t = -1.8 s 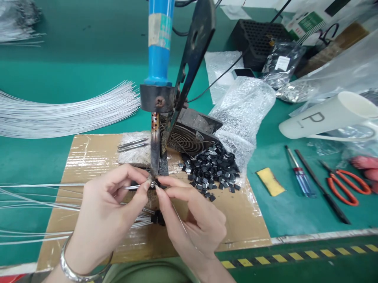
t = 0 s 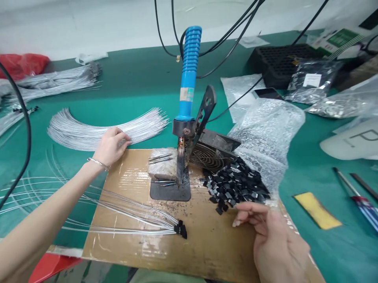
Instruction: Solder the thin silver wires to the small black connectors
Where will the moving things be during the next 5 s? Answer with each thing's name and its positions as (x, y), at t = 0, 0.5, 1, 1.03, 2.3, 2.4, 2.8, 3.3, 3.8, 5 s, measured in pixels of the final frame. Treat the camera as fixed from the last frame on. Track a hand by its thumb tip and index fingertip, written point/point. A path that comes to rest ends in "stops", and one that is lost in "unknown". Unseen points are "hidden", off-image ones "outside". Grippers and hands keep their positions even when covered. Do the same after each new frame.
small bunch of thin silver wires: hidden hidden (106, 135) (105, 136) (108, 189) (107, 188) (113, 191) (118, 196) (123, 197) (122, 197)
strand of solder wire: (269, 215) (267, 212) (265, 208) (265, 208) (207, 236) (205, 236) (205, 238) (209, 225) (207, 225) (207, 220)
left hand: (133, 140)/(129, 137) (135, 142)/(133, 135) (123, 127)/(121, 130) (121, 126)/(120, 130) (157, 218)/(154, 216) (162, 228)/(163, 207) (175, 220)/(168, 235) (174, 210)/(169, 224) (178, 212)/(173, 224) (177, 214)/(172, 224)
right hand: (268, 207)/(240, 208) (258, 206)/(238, 211) (253, 203)/(235, 211) (253, 204)/(235, 211) (178, 223)/(182, 239) (178, 224)/(181, 239) (179, 226)/(180, 236) (211, 208)/(186, 217) (182, 213)/(179, 213) (185, 213)/(180, 217)

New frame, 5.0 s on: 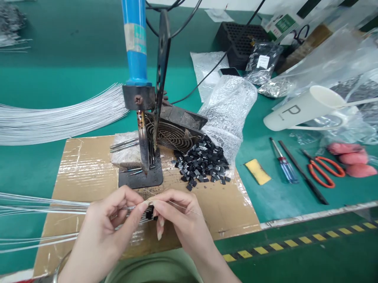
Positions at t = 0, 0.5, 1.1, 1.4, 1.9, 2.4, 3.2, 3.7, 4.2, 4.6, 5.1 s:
strand of solder wire: (176, 204) (177, 206) (176, 207) (176, 207) (174, 204) (174, 206) (177, 204) (176, 208) (192, 206) (214, 221) (219, 219)
left hand: (147, 204)/(143, 215) (147, 203)/(142, 216) (145, 202)/(145, 211) (144, 200)/(146, 210) (143, 198)/(144, 206) (142, 200)/(142, 208) (143, 206)/(142, 211) (142, 202)/(141, 208) (141, 198)/(139, 203) (139, 198)/(139, 200) (139, 199)/(137, 203)
right hand: (153, 203)/(149, 207) (154, 202)/(149, 207) (156, 200)/(150, 204) (156, 198)/(148, 204) (157, 195)/(148, 198) (151, 200)/(150, 201) (154, 201)/(154, 209) (156, 200)/(152, 204) (173, 195)/(170, 193) (194, 184)/(191, 186) (194, 188)/(189, 189)

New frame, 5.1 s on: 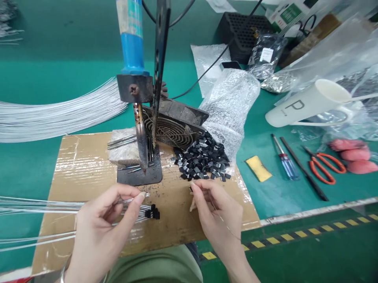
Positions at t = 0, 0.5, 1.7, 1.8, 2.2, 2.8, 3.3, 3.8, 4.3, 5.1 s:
small bunch of thin silver wires: (70, 204) (69, 203) (69, 199) (69, 198) (66, 194) (68, 188) (68, 187) stops
small black connector: (192, 186) (152, 195) (152, 190) (152, 188) (150, 182) (149, 175) stops
strand of solder wire: (219, 216) (182, 204) (183, 209) (182, 210) (181, 207) (181, 201) stops
left hand: (138, 198)/(136, 201) (147, 197)/(144, 202) (145, 190)/(143, 196) (145, 190)/(143, 196) (142, 184)/(142, 189) (143, 180)/(142, 181) (142, 176)/(142, 179) stops
right hand: (194, 185)/(189, 187) (153, 190)/(149, 193) (173, 192)/(164, 169) (171, 193)/(166, 168) (167, 192)/(168, 204) (159, 186)/(165, 197) (158, 186)/(165, 197) (158, 188)/(164, 197) stops

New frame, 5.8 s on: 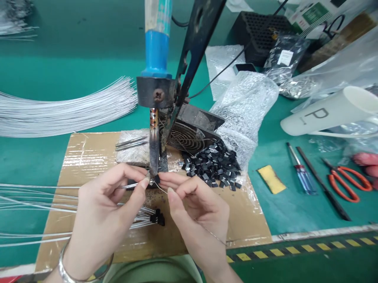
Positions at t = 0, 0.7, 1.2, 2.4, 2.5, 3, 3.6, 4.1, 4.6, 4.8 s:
strand of solder wire: (189, 212) (189, 214) (189, 215) (186, 219) stops

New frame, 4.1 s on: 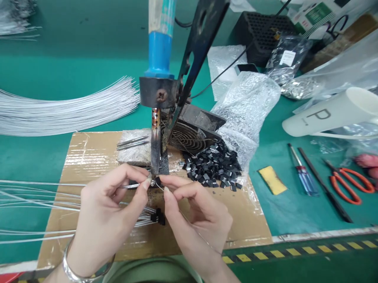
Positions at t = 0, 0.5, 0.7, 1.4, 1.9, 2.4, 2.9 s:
small bunch of thin silver wires: (72, 185) (72, 185) (71, 185) (72, 188) (69, 176) stops
small black connector: (158, 181) (158, 181) (158, 181) (157, 184) (153, 204) stops
strand of solder wire: (185, 219) (185, 220) (185, 219) (185, 221) (232, 210) (235, 207) (235, 208)
left hand: (147, 185)/(150, 190) (148, 183)/(150, 189) (148, 184)/(150, 188) (149, 185)/(148, 191) (104, 174)/(108, 169) (92, 118)/(88, 120) (79, 120)/(74, 111)
right hand: (165, 195)/(166, 206) (165, 194)/(166, 207) (166, 193)/(166, 204) (166, 195)/(168, 208) (216, 179)/(216, 190) (219, 179)/(219, 187) (219, 179)/(219, 187)

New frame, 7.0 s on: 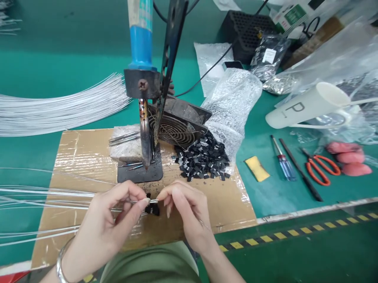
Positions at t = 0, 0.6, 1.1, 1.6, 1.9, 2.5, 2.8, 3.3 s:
strand of solder wire: (186, 208) (179, 217) (206, 194) (194, 199) (177, 215) (175, 214) (178, 208) (176, 206)
left hand: (145, 199)/(143, 208) (144, 198)/(143, 208) (146, 196)/(141, 200) (144, 194)/(143, 202) (146, 196)/(145, 206) (146, 195)/(142, 209) (143, 192)/(140, 206) (141, 194)/(138, 204)
right hand: (172, 188)/(158, 205) (156, 200)/(159, 214) (218, 179)/(193, 190) (182, 187)/(169, 199) (153, 197)/(156, 213) (156, 194)/(155, 209) (155, 190)/(145, 197) (150, 194)/(146, 194)

